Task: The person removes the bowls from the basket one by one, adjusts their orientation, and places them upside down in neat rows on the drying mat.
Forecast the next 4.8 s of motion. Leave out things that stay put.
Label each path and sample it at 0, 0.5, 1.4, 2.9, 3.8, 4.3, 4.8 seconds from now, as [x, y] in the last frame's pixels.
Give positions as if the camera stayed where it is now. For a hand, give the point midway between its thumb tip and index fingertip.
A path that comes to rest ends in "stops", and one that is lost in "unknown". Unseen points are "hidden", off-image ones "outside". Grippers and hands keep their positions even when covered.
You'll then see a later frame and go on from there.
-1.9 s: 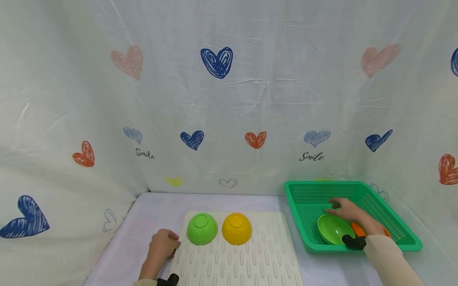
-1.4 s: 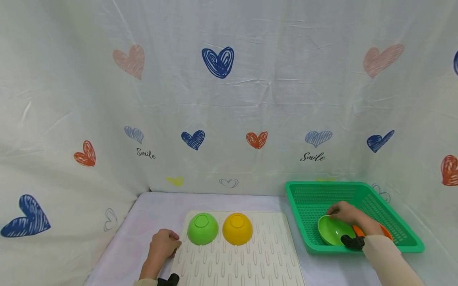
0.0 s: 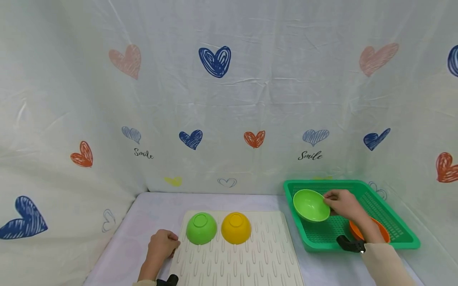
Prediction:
green plastic bowl: [311, 206] [296, 205] [253, 245] [241, 250] [236, 240] [244, 240] [249, 243]
left hand: [175, 246] [175, 246] [174, 243] [227, 251] [234, 245] [241, 253] [242, 249]
right hand: [323, 202] [307, 201] [262, 236] [250, 240] [255, 224] [247, 238] [252, 244]

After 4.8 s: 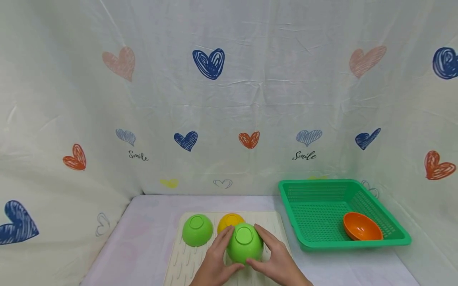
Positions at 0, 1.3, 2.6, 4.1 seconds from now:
green plastic bowl: [245, 243] [267, 232] stops
left hand: [238, 250] [259, 236] [242, 230] [169, 253]
right hand: [248, 245] [270, 235] [270, 231] [270, 231]

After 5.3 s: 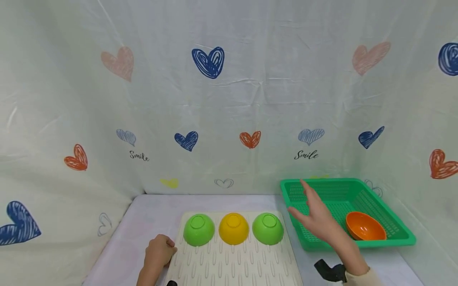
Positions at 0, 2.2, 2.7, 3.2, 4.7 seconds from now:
orange plastic bowl: [366, 227] hidden [341, 220] [332, 212] [274, 228]
left hand: [172, 253] [171, 254] [171, 253] [171, 254] [180, 226]

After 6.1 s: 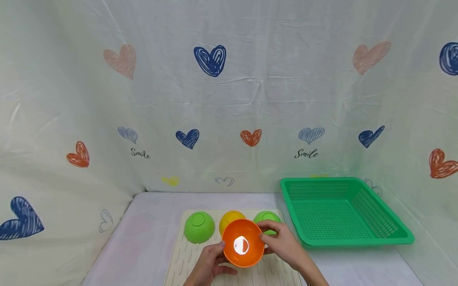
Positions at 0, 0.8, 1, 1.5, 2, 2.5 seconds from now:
orange plastic bowl: [243, 243] [235, 247] [233, 251] [237, 256] [232, 255] [216, 261]
left hand: [230, 245] [229, 254] [230, 260] [234, 267] [227, 255] [210, 260]
right hand: [251, 233] [256, 233] [251, 236] [238, 254] [233, 255] [214, 263]

